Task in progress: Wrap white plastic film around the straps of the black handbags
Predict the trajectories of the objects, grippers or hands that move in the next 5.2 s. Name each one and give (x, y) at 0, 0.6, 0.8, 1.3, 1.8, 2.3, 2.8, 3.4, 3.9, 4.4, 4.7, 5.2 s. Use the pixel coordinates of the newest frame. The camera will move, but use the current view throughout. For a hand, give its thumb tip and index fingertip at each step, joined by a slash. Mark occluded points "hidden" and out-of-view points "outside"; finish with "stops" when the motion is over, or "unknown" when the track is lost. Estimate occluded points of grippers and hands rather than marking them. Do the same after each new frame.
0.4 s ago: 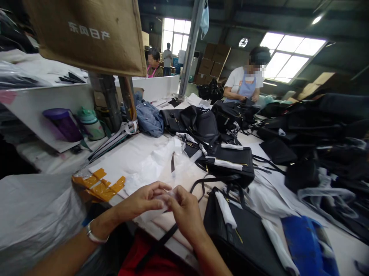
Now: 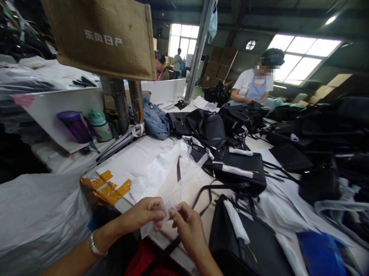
black handbag with long straps: (251, 244) (244, 239) (243, 236) (243, 235) (244, 237) (248, 242) (251, 244) (252, 246) (251, 246) (252, 241) (253, 243) (251, 228)
translucent plastic film sleeve: (168, 207) (154, 213) (151, 213) (151, 208) (154, 208) (156, 214) (158, 223) (161, 234) (169, 228) (165, 226) (166, 231) (169, 223)
left hand: (166, 216)/(165, 215) (152, 213)/(148, 218) (148, 212)/(144, 219) (147, 209)/(142, 216) (152, 211)/(149, 218) (162, 214)/(162, 223) (167, 220)/(171, 222) (177, 219)/(173, 239) (179, 215)/(173, 235) (174, 216)/(167, 234) (178, 218)/(173, 234) (178, 209)/(174, 226)
right hand: (173, 210)/(173, 217) (169, 218)/(167, 214) (167, 220)/(166, 217) (177, 216)/(175, 217) (176, 219)/(174, 219) (179, 222)/(178, 223) (183, 220)/(181, 222) (176, 231)/(176, 223) (182, 224)/(181, 217) (182, 227)/(182, 218) (177, 231)/(177, 221) (188, 224)/(184, 216)

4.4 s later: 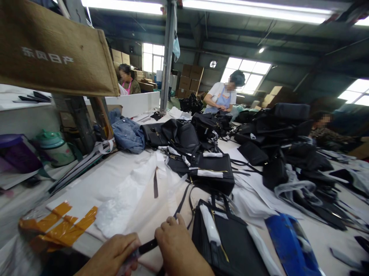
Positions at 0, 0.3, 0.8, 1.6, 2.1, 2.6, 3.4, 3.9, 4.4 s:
black handbag with long straps: (226, 242) (226, 244) (222, 228) (216, 228) (208, 223) (229, 230) (298, 268) (273, 264) (217, 223)
translucent plastic film sleeve: (133, 255) (134, 259) (139, 248) (133, 245) (148, 234) (205, 185) (277, 178) (202, 182) (168, 222)
left hand: (143, 239)/(137, 262) (147, 240)/(144, 261) (147, 229)/(145, 251) (158, 220)/(156, 237) (175, 223)/(182, 216) (213, 183)/(216, 186) (337, 189)/(333, 190) (193, 204)/(191, 201) (129, 232)/(138, 224)
right hand: (155, 249)/(155, 238) (148, 256)/(149, 243) (159, 243)/(156, 235) (179, 223)/(179, 219) (198, 213)/(200, 216) (231, 188)/(226, 186) (317, 192)/(294, 190) (262, 175)/(253, 174) (197, 198)/(194, 198)

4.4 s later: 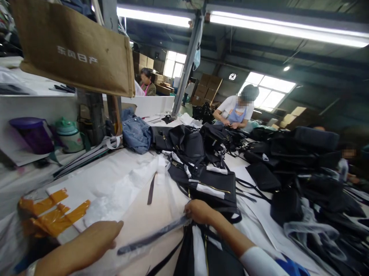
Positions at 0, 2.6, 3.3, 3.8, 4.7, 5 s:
black handbag with long straps: (208, 253) outside outside outside outside outside
translucent plastic film sleeve: (156, 234) (158, 221) stops
left hand: (112, 238)/(124, 230) outside outside outside outside outside

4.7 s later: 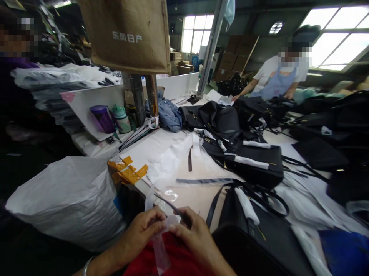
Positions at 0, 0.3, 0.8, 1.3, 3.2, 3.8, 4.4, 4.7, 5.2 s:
black handbag with long straps: (259, 238) (259, 234) (255, 222) (249, 214) (269, 237) (279, 238) (263, 215) (257, 212) (260, 208)
translucent plastic film sleeve: (160, 230) (161, 224) (154, 224) (148, 215) (160, 208) (180, 203) (210, 177) (221, 174) (221, 173)
left hand: (165, 223)/(164, 227) (172, 221)/(170, 223) (160, 210)/(158, 216) (149, 201)/(147, 210) (174, 220)/(169, 231) (188, 196)/(182, 205) (211, 170)/(208, 177) (223, 171)/(220, 175) (222, 169)/(221, 174)
right hand: (173, 226)/(175, 219) (176, 218)/(180, 224) (191, 209)/(187, 216) (191, 213)/(189, 218) (185, 231)/(184, 226) (203, 213)/(200, 207) (218, 181)/(217, 182) (238, 175)/(239, 174) (232, 171)/(230, 173)

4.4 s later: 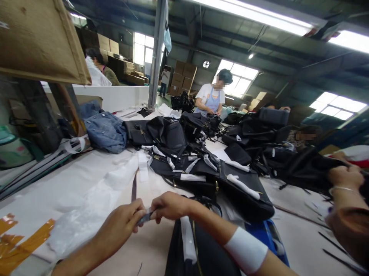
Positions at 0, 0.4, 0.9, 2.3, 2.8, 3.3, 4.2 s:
black handbag with long straps: (199, 245) (200, 232) (200, 228) (219, 238) (225, 272) outside outside
translucent plastic film sleeve: (143, 219) (163, 203) (161, 204) hidden (173, 225) (177, 224) (190, 237)
left hand: (145, 209)/(141, 219) (164, 199)/(161, 205) (162, 198)/(161, 205) unknown
right hand: (155, 219)/(155, 219) (183, 194)/(184, 192) (174, 195)/(174, 197) (185, 219)/(179, 210) (197, 224)/(194, 212) (194, 228)/(190, 216) (193, 242)/(194, 225)

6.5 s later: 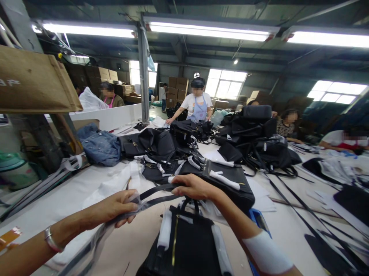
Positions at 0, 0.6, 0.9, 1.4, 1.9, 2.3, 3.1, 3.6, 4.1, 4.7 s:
black handbag with long straps: (187, 247) (180, 235) (178, 238) (178, 247) (178, 244) (178, 242) (179, 247) (184, 246) (189, 243) (189, 233)
translucent plastic film sleeve: (92, 242) (86, 232) (77, 246) (84, 268) outside (80, 271) (91, 262) (103, 254) (116, 231) (115, 224)
translucent plastic film sleeve: (112, 225) (104, 211) (103, 217) (110, 239) (114, 242) (115, 239) (121, 240) (129, 238) (134, 214) (136, 207)
left hand: (141, 205)/(138, 208) (128, 188)/(129, 198) (129, 192)/(131, 205) (136, 217)/(130, 228) (130, 259)/(141, 225) (137, 218)/(139, 233) (144, 213)/(140, 224) (151, 209)/(148, 218) (159, 195)/(153, 202) (165, 188)/(160, 193)
right hand: (175, 193)/(172, 189) (140, 218)/(141, 174) (140, 204)/(138, 199) (142, 216)/(149, 218) (151, 215)/(155, 216) (154, 213)/(157, 215) (150, 218)/(147, 211) (162, 214)/(167, 215) (172, 206)/(175, 209) (172, 200)/(177, 204)

